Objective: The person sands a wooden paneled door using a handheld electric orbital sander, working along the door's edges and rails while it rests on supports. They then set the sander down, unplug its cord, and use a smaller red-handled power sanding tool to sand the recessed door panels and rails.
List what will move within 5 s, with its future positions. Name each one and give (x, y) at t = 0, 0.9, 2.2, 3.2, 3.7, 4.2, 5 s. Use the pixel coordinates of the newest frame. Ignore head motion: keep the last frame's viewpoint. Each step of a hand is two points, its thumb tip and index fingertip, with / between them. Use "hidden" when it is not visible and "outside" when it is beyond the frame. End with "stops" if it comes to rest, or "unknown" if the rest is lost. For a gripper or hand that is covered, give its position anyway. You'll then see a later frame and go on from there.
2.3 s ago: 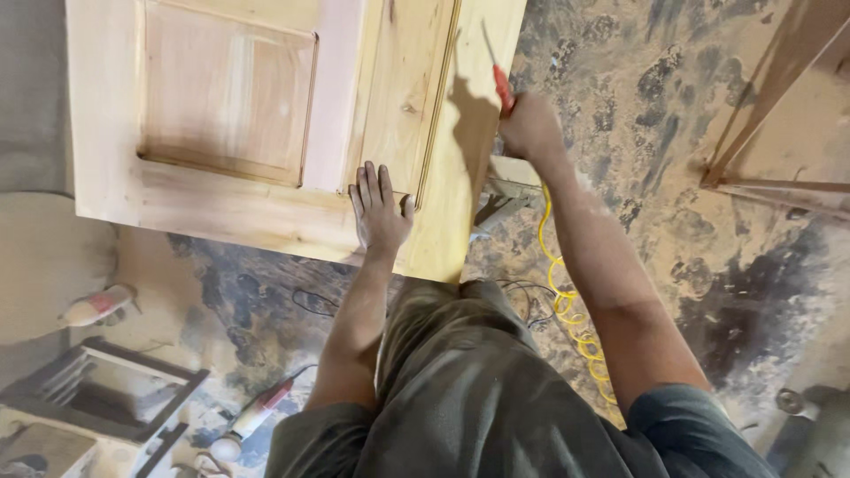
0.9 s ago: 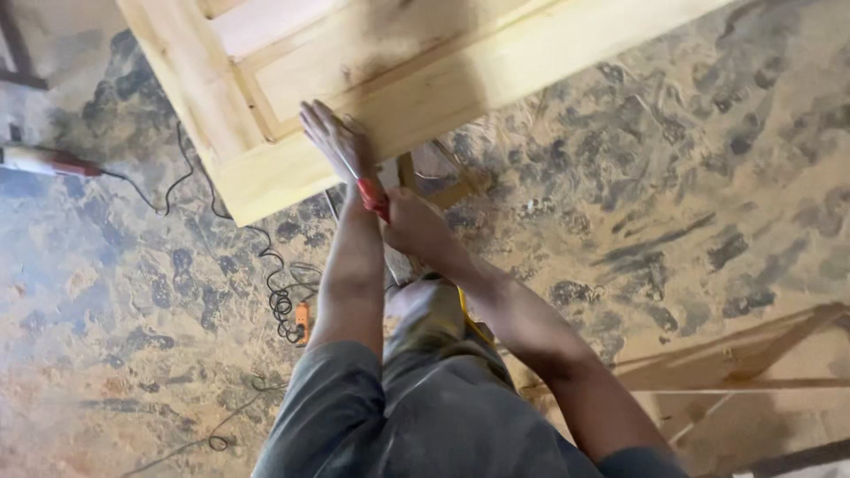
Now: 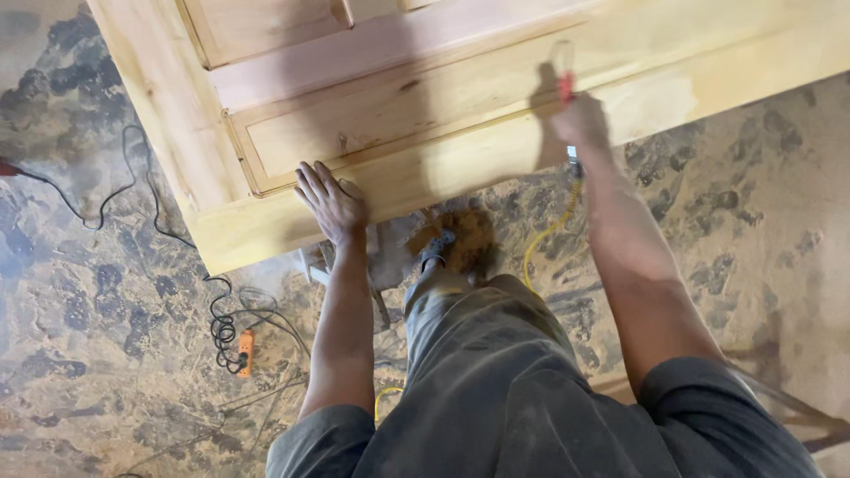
red air blow gun with yellow hose: (566, 90) (667, 122) (700, 132) outside (770, 124) outside (565, 1)
left hand: (343, 173)/(311, 152) (545, 138)/(527, 100) (636, 115)/(634, 76) (694, 60)/(687, 21) (715, 61)/(706, 24) (734, 69)/(731, 33) (649, 82)/(603, 63)
right hand: (544, 105)/(551, 117) (660, 140)/(658, 142) (697, 147)/(690, 134) outside (801, 123)/(796, 117) outside (589, 26)/(569, 13)

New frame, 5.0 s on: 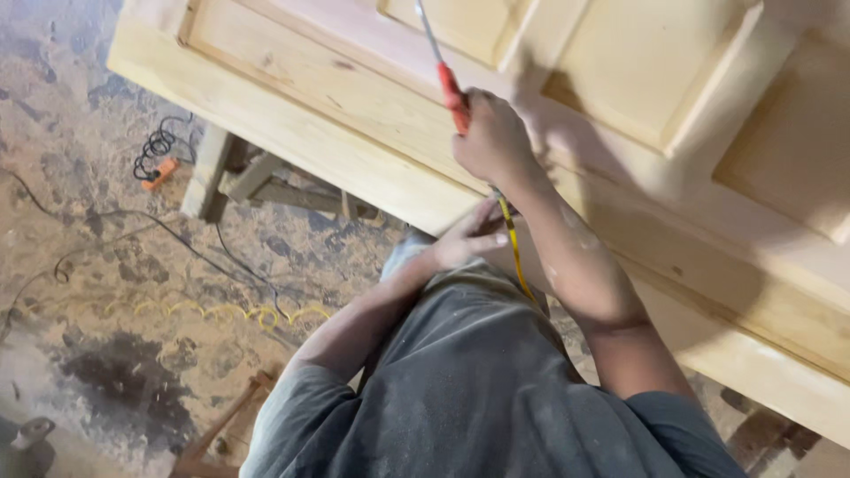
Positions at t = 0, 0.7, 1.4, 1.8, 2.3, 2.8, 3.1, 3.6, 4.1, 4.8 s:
red air blow gun with yellow hose: (454, 98) (479, 11) outside outside (377, 60) (494, 54) (483, 57) (458, 80) (518, 96) (556, 99)
left hand: (499, 224)/(496, 185) (434, 102)/(446, 103) outside outside outside (400, 8)/outside (421, 31)/outside (441, 65)/(435, 23) (456, 77)/(448, 32) (526, 126)/(521, 83)
right hand: (459, 133)/(456, 110) (470, 30)/(468, 48) (413, 8)/(422, 13) outside (385, 75)/(379, 67) (485, 68)/(492, 79) (472, 73)/(481, 76) (453, 104)/(460, 113) (506, 117)/(509, 127) (553, 108)/(552, 115)

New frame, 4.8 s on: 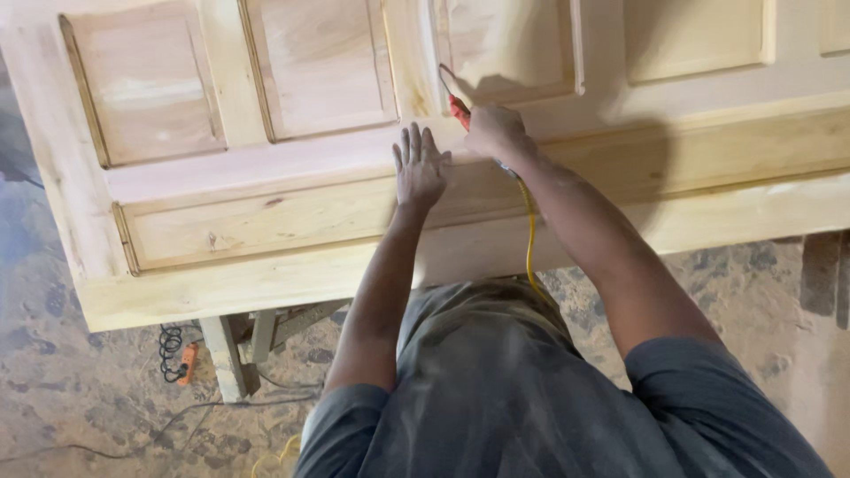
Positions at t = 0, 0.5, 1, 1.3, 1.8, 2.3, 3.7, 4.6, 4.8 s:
red air blow gun with yellow hose: (461, 113) (457, 109) (519, 143) (500, 166) (577, 123) (514, 79) (494, 33) outside outside
left hand: (452, 146)/(424, 116) (443, 160)/(414, 121) (468, 137)/(445, 96) (469, 141)/(444, 99) (468, 149)/(437, 108) (467, 144)/(431, 107) (470, 151)/(435, 108) (531, 145)/(494, 106) (561, 165)/(530, 123)
right hand: (463, 122)/(467, 126) (469, 119)/(471, 111) (531, 168)/(530, 170) (519, 181)/(520, 177) (571, 149)/(565, 142) (544, 67)/(542, 72) (494, 31)/(499, 52) outside/(681, 6) outside

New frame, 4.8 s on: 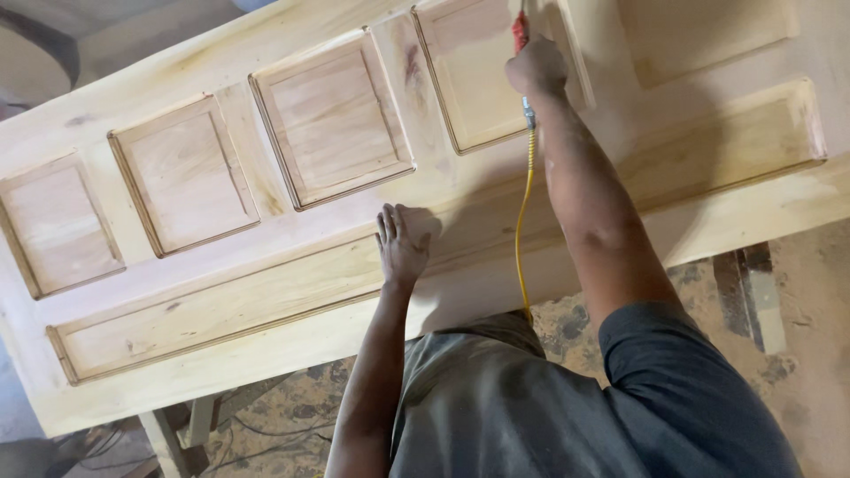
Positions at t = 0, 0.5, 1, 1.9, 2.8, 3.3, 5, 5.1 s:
red air blow gun with yellow hose: (521, 33) (682, 36) (465, 206) (552, 90) (742, 102) (700, 65) hidden (634, 38)
left hand: (430, 228)/(390, 196) (419, 225)/(381, 196) (453, 186)/(419, 145) (462, 196)/(433, 150) stops
right hand: (516, 43)/(524, 40) (661, 52)/(675, 58) (476, 214)/(480, 216) (551, 108)/(557, 108) (725, 112)/(726, 123) (686, 46)/(690, 56) unknown

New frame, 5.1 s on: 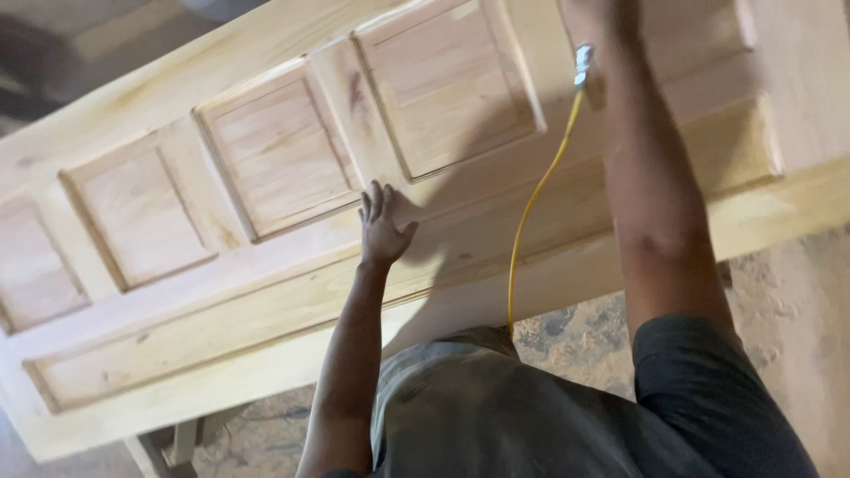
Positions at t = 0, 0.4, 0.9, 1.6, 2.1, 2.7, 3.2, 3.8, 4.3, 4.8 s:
red air blow gun with yellow hose: (583, 53) (320, 83) (664, 16) (665, 150) (576, 189) (461, 106) (452, 213) (404, 258) (420, 275) (533, 275)
left hand: (418, 222)/(387, 178) (414, 219)/(386, 175) (417, 224)/(388, 180) (414, 225)/(387, 182) (437, 215)/(414, 167) (442, 217)/(417, 160) (431, 220)/(397, 177) (393, 255)/(351, 219) (388, 257)/(346, 225) (449, 281)/(417, 234)
right hand: (573, 7)/(574, 6) (320, 95)/(334, 98) (643, 22)/(646, 36) (637, 168)/(636, 175) (549, 221)/(550, 223) (450, 134)/(454, 137) (460, 236)/(463, 237) (409, 283)/(413, 275) (427, 289)/(436, 287) (524, 279)/(528, 282)

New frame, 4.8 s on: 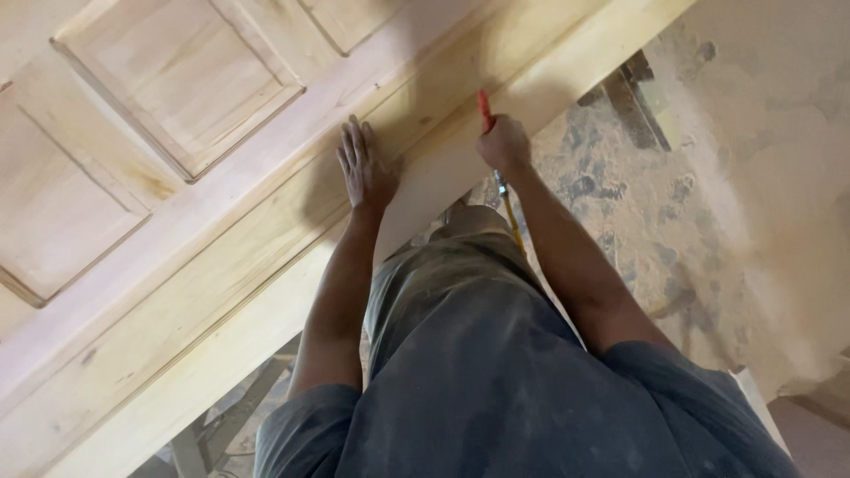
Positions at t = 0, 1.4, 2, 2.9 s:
red air blow gun with yellow hose: (486, 113) (582, 18) (566, 97) outside
left hand: (410, 149)/(361, 108) (481, 102)/(440, 68) (479, 98)/(442, 61) (432, 133)/(387, 111)
right hand: (480, 118)/(484, 125) (573, 41)/(574, 40) (575, 129)/(556, 108) outside

